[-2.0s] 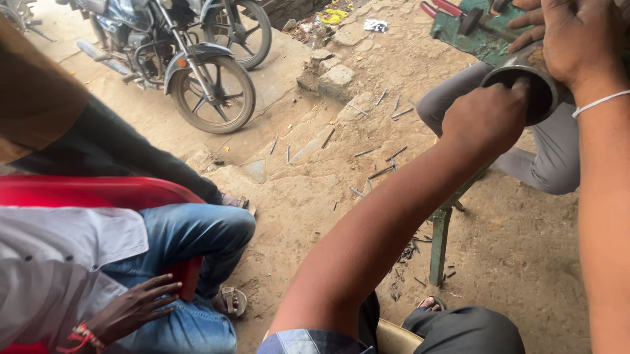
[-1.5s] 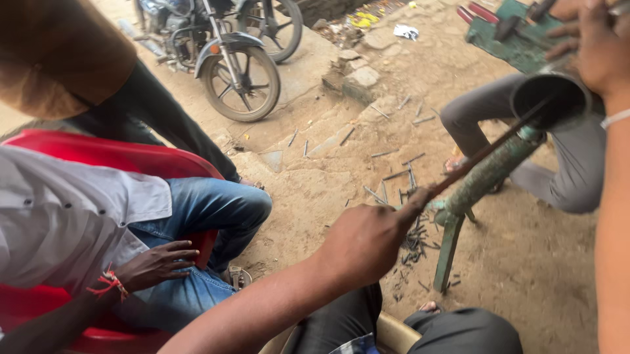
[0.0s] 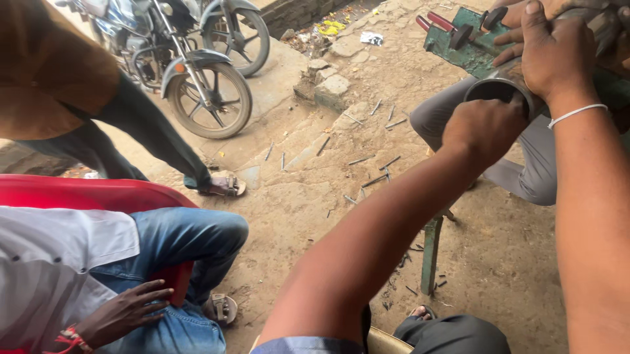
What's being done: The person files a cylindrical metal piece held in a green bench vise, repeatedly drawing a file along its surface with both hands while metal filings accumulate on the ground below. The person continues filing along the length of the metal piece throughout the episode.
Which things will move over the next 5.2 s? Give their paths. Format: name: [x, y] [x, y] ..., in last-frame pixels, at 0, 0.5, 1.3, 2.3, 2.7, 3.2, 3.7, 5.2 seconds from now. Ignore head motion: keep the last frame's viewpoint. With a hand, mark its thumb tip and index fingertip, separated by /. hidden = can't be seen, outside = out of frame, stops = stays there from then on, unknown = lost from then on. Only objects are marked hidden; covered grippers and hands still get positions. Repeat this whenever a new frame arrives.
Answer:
long orange metal file: hidden [453, 167] [441, 180] [443, 189] [441, 192] [443, 188] [447, 187] [476, 155]
left hand: [509, 119]/[512, 108] [395, 240]/[409, 198] [359, 283]/[385, 224] [363, 303]/[378, 245] [370, 302]/[377, 248] [362, 308]/[381, 251] [364, 303]/[384, 246] [433, 224]/[441, 181]
right hand: [531, 4]/[510, 25] [527, 11]/[507, 29] [534, 15]/[517, 22] [536, 17]/[512, 28] [544, 19]/[526, 21] [547, 23]/[526, 32] [545, 22]/[521, 22] [544, 16]/[517, 25]

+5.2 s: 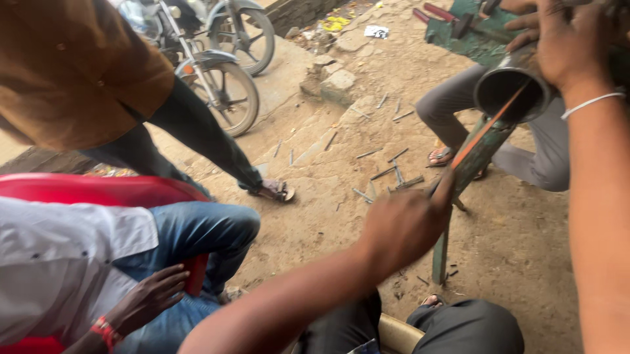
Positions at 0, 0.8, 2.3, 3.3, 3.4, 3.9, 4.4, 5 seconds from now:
long orange metal file: [482, 134] [458, 157] [492, 115] [493, 109] [493, 108] [508, 102] [464, 150] hidden
left hand: [442, 203]/[448, 161] [394, 240]/[410, 195] [461, 166]/[476, 118] [495, 125]/[507, 94] [450, 183]/[468, 133] [484, 151]/[493, 107] [395, 238]/[414, 192] [511, 111]/[517, 94]
right hand: outside/[521, 6] outside/[521, 3] outside outside/[526, 5] outside/[527, 3] outside/[521, 6] [530, 3]/[517, 20] [541, 3]/[526, 17]

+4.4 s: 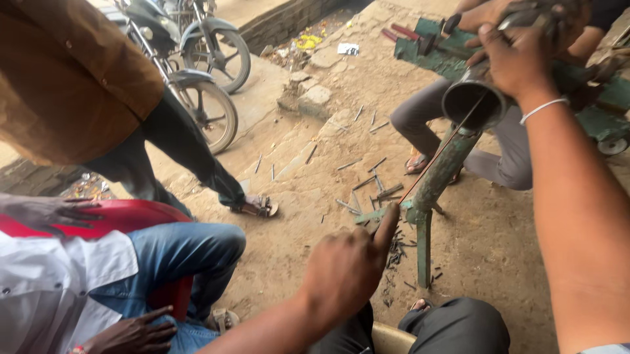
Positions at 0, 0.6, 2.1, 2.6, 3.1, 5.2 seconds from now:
long orange metal file: [436, 155] hidden [442, 173] [473, 138] [483, 114] [459, 173]
left hand: [380, 242]/[394, 197] [474, 119]/[478, 103] [365, 293]/[375, 231] [428, 210]/[435, 166] [453, 171]/[460, 139] [287, 268]/[279, 258]
right hand: [481, 24]/[472, 38] [490, 24]/[480, 35] [501, 27]/[494, 35] [496, 32]/[480, 33] [495, 32]/[486, 43] [455, 272]/[475, 252]

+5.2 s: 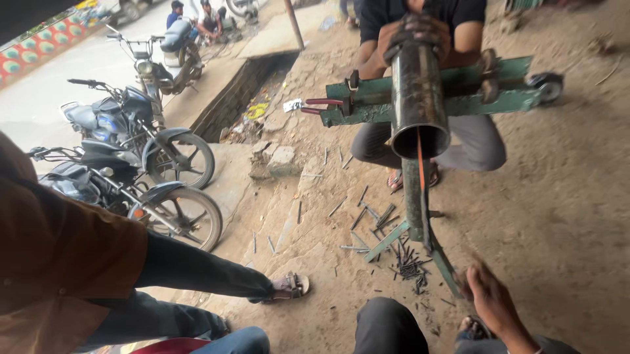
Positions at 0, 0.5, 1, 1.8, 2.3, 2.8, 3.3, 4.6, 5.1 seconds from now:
long orange metal file: [423, 187] [428, 166] [430, 145] [424, 138] [439, 142] [476, 194] [445, 149] hidden [517, 236]
left hand: [314, 346]/[304, 338] [437, 85]/[435, 77] [445, 96]/[451, 104] [436, 95]/[444, 101] [448, 86]/[456, 92] [447, 93]/[454, 100] [451, 90]/[460, 96] [452, 91]/[457, 96] [460, 91]/[465, 96]
right hand: [466, 282]/[474, 252] [440, 224]/[448, 166] [443, 170]/[441, 135] [445, 170]/[444, 133] [465, 191]/[463, 159] [546, 309]/[527, 240] [469, 192]/[467, 151] [446, 148]/[443, 140] outside/[587, 314]

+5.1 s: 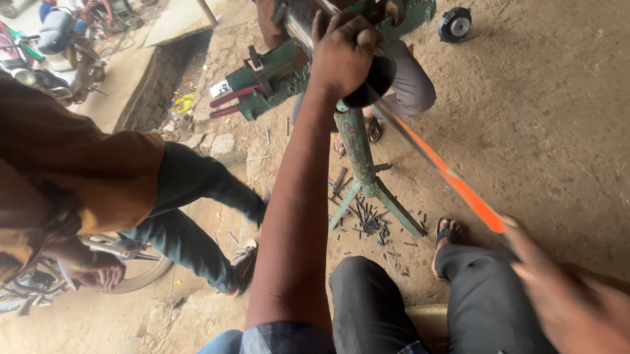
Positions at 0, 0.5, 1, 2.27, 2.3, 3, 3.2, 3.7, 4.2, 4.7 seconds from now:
long orange metal file: [448, 172] [457, 172] [451, 173] hidden hidden [379, 96] [386, 103] [403, 120] [397, 127] hidden
left hand: [367, 36]/[374, 42] [365, 34]/[375, 38] [363, 35]/[376, 39] [371, 31]/[377, 33] [371, 30]/[377, 32] [375, 34]/[382, 34] [375, 35]/[381, 37] [372, 37]/[378, 35] [369, 36]/[376, 39] [374, 30]/[380, 28]
right hand: [520, 275]/[514, 228] [536, 280]/[535, 243] [534, 282]/[521, 244] [381, 103]/[378, 102] [373, 99]/[376, 105] [409, 131]/[387, 94] [388, 107]/[379, 98] [452, 195]/[446, 149] [446, 211]/[437, 158] [381, 105]/[380, 102]

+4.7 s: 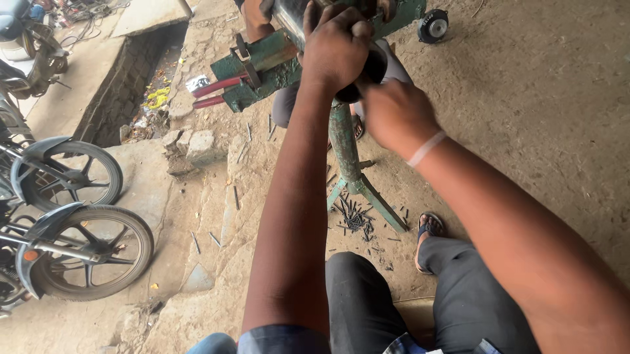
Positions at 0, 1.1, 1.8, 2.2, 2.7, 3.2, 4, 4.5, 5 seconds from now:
long orange metal file: hidden [413, 133] [422, 138] [427, 140] [370, 102] [371, 93] [479, 168] [470, 162] [469, 158]
left hand: [361, 23]/[366, 22] [366, 26]/[366, 29] [362, 26]/[368, 27] [374, 23]/[370, 30] [359, 30]/[366, 33] [362, 25]/[367, 24] stops
right hand: [367, 99]/[366, 95] [501, 218]/[455, 166] [396, 118]/[374, 80] [507, 232]/[478, 182] [402, 154]/[391, 108] [425, 144]/[392, 100] [559, 274]/[557, 233] [559, 271]/[552, 235] [576, 269]/[557, 234]

